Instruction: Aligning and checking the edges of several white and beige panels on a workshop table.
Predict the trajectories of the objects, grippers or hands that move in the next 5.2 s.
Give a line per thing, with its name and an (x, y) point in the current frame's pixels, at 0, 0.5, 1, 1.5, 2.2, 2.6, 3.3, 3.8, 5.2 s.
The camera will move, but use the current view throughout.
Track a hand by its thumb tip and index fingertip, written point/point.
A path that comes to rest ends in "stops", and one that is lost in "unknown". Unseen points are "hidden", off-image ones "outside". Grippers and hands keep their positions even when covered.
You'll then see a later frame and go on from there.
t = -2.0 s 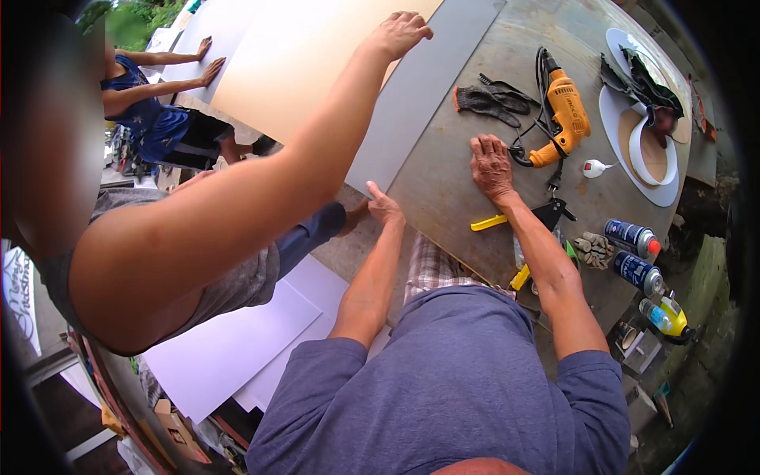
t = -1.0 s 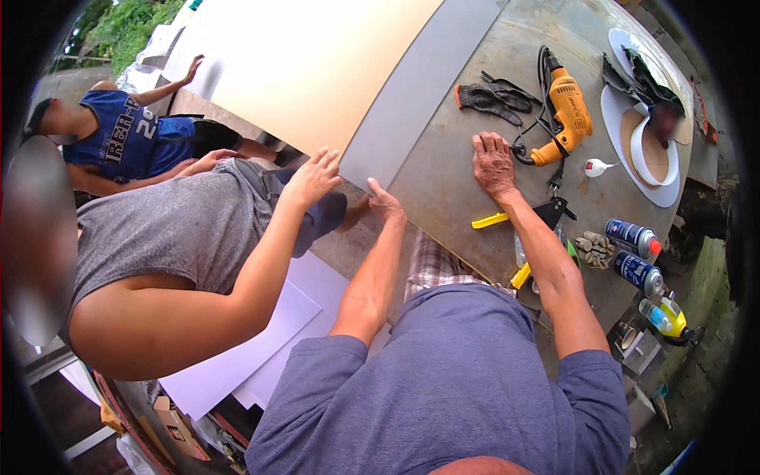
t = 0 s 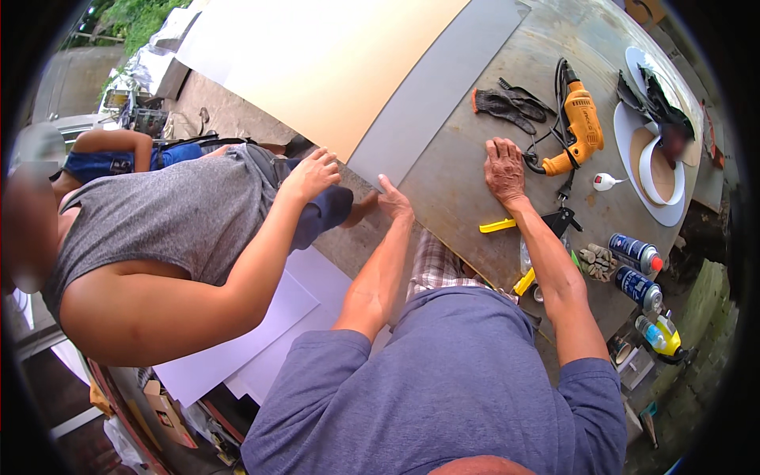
left hand: (381, 172)/(395, 186) (378, 174)/(395, 187) (379, 173)/(397, 185) (381, 171)/(394, 189) (381, 172)/(393, 182) (380, 173)/(391, 180) (386, 171)/(396, 180) (388, 170)/(397, 179) outside
right hand: (490, 161)/(489, 142) (491, 160)/(490, 142) (490, 159)/(490, 144) (463, 231)/(462, 221) (482, 246)/(475, 231) (493, 239)/(484, 227) (460, 186)/(458, 169) (458, 180)/(461, 163) (474, 232)/(474, 209)

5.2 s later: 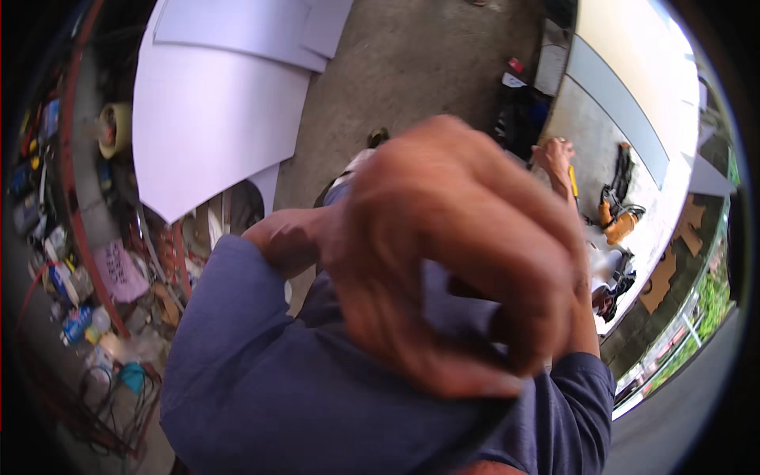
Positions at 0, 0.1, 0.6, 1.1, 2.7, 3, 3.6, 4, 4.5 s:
left hand: (510, 361)/(503, 359) (505, 390)/(491, 393) (467, 369)/(481, 345) (430, 187)/(446, 166) unknown
right hand: (533, 149)/(551, 146) (534, 147)/(554, 144) (532, 150)/(555, 144) (535, 148)/(550, 143) (531, 149)/(560, 141) (530, 148)/(559, 141) (586, 127)/(597, 128) (592, 121)/(603, 121) (589, 121)/(601, 122)

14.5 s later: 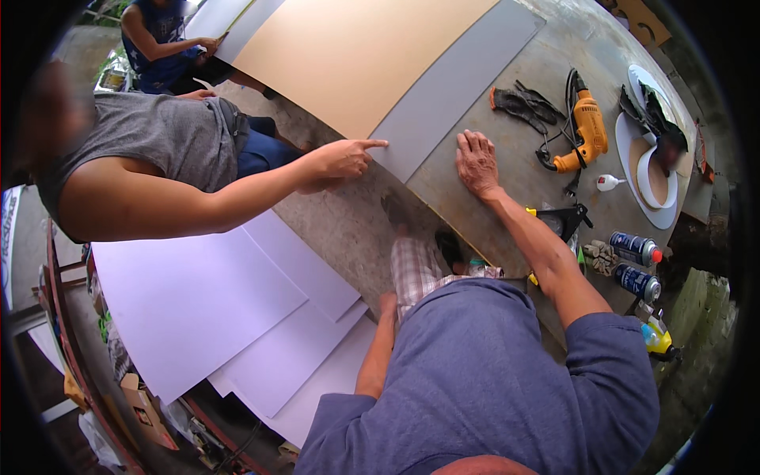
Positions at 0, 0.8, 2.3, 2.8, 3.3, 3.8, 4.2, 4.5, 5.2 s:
left hand: (397, 296)/(400, 295) (397, 295)/(398, 296) (392, 243)/(384, 232) (390, 130)/(390, 125) (424, 134)/(475, 141) (456, 205)/(476, 215) (411, 257)/(414, 257) (412, 245)/(416, 249) (409, 256)/(413, 256)

